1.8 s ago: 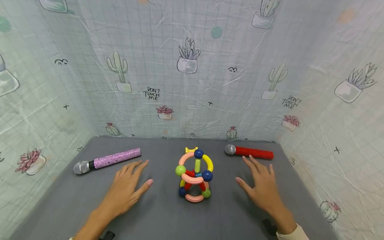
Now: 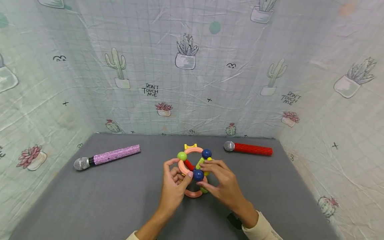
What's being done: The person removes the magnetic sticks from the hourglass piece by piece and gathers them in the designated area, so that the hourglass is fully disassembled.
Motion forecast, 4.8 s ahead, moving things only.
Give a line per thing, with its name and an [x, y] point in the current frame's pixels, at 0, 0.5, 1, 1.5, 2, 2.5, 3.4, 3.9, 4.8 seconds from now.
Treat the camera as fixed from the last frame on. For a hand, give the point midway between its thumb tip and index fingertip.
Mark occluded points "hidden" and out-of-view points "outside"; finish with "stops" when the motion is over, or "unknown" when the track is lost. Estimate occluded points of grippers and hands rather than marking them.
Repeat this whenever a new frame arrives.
pink curved magnetic stick: [184, 169] [183, 169] [179, 168] [175, 175] [140, 178] [99, 194] [82, 206] [81, 206] [80, 208]
left hand: [185, 166] [184, 167] [180, 167] [176, 175] [141, 179] [100, 193] [85, 201] [113, 182] [199, 177]

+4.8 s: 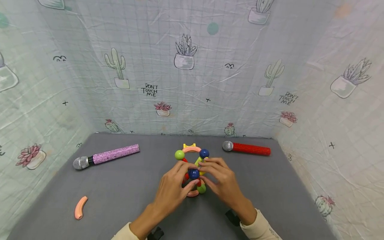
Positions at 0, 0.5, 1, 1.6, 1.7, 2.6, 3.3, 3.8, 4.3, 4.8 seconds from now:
dark blue magnetic ball: [194, 174] [194, 174] [193, 172] [167, 164] [159, 162] [127, 162] stops
left hand: [197, 176] [197, 176] [196, 174] [169, 164] [162, 162] [128, 162] [128, 159] [169, 147] [183, 149] [182, 149]
right hand: [198, 175] [198, 175] [198, 175] [197, 175] [197, 175] [197, 175] [198, 175] [198, 175] [196, 177] [189, 179]

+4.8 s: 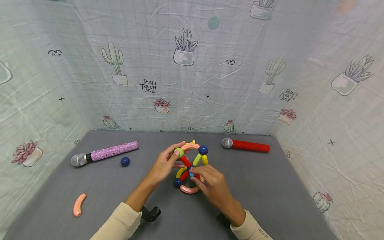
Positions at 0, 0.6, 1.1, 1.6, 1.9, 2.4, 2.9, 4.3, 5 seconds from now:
light blue straight magnetic stick: [191, 173] [212, 172] [242, 173] [260, 182] stops
yellow curved magnetic stick: [205, 160] [205, 160] [205, 160] [205, 160] [205, 160] [205, 160] [205, 160] [204, 163] [181, 178]
left hand: [182, 147] [182, 147] [182, 147] [182, 147] [182, 147] [183, 146] [185, 144] [203, 162] [179, 173]
right hand: [189, 178] [212, 170] [242, 168] [259, 175] [260, 177] [233, 159] [204, 143] [199, 142] [199, 142]

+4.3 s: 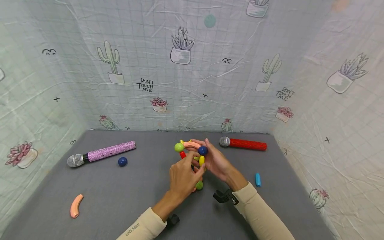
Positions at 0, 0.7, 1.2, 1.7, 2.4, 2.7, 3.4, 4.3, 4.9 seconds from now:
yellow curved magnetic stick: [202, 161] [178, 177] [118, 190] [98, 202] [97, 204] stops
lime green magnetic ball: [179, 147] [179, 147] [179, 147] [179, 147] [179, 147] [179, 147] [177, 149] [151, 145] [139, 153]
left hand: [201, 161] [177, 172] [117, 183] [96, 194] [131, 167] [168, 152] [180, 151] [152, 146] [139, 152]
right hand: [197, 141] [197, 140] [195, 141] [194, 141] [186, 143] stops

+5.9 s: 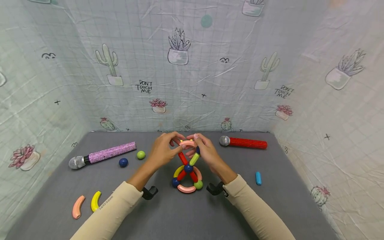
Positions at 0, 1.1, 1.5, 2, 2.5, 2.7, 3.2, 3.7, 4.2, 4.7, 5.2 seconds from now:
pink curved magnetic stick: [188, 143] [182, 144] [161, 152] [128, 183] [110, 201] [109, 201] [105, 205] stops
dark blue magnetic ball: [199, 150] [199, 150] [199, 149] [200, 149] [201, 149] [201, 150] [199, 148] [194, 147] [193, 146] [171, 141] [153, 146]
left hand: [183, 143] [181, 141] [157, 149] [124, 176] [108, 193] [107, 193] [127, 174] [180, 151] [193, 149] [172, 143] [154, 147]
right hand: [189, 137] [196, 146] [195, 147] [195, 147] [196, 150] [196, 153] [195, 153] [191, 152] [190, 155] stops

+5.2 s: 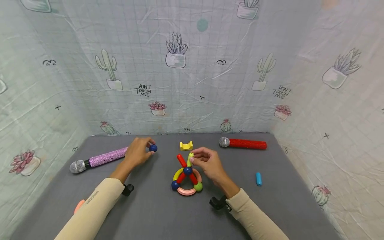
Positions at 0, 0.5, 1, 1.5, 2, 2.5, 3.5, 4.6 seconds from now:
lime green straight magnetic stick: [190, 160] [189, 158] [189, 158] [190, 159] [199, 158] [233, 161] hidden [238, 175]
left hand: [153, 149] [151, 150] [170, 154] [184, 165] [186, 166] [187, 168] stops
right hand: [189, 157] [188, 157] [187, 157] [188, 159] [197, 159] [230, 162] [229, 164] [178, 163]

